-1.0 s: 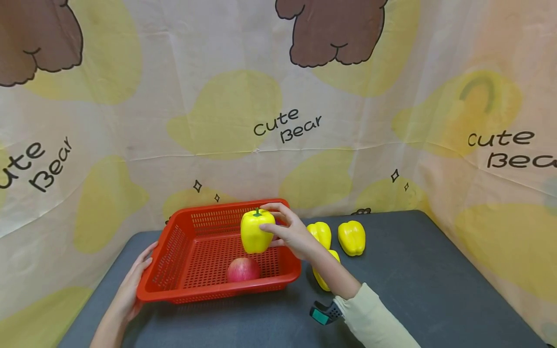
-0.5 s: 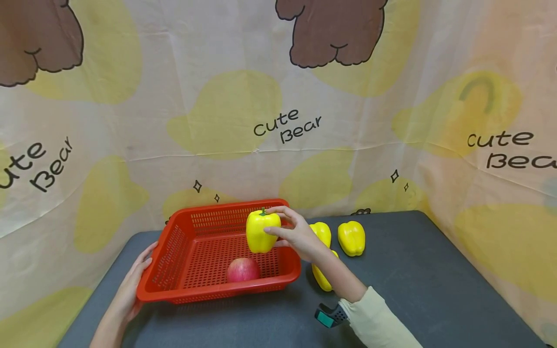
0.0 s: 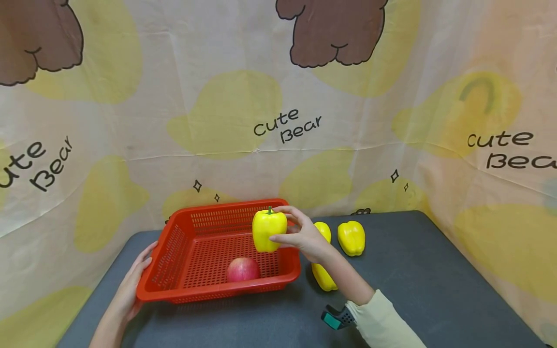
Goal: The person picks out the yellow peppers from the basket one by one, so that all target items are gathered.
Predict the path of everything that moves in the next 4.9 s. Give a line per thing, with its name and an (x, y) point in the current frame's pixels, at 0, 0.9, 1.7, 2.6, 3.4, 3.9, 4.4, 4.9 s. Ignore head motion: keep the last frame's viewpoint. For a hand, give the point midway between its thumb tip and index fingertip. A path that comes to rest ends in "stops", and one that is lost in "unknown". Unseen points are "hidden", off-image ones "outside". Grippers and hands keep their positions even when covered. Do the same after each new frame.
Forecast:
yellow bell pepper: (269, 230) (284, 233) (299, 236) (312, 239) (330, 243) (341, 247) (350, 253) (357, 257)
right hand: (269, 224) (285, 225) (301, 226) (315, 231) (332, 234) (344, 238) (355, 243) (361, 247)

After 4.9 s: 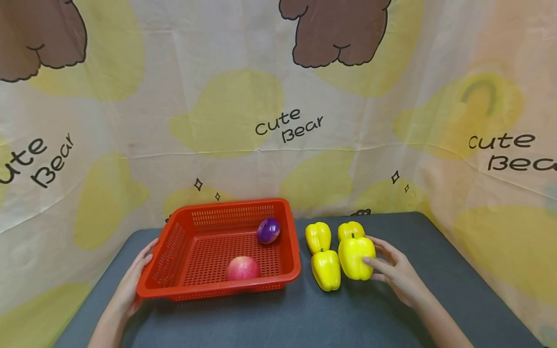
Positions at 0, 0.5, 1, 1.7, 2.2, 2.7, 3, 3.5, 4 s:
yellow bell pepper: (357, 257) (361, 262) (362, 265) stops
right hand: (361, 247) (365, 252) (366, 255) (366, 259) stops

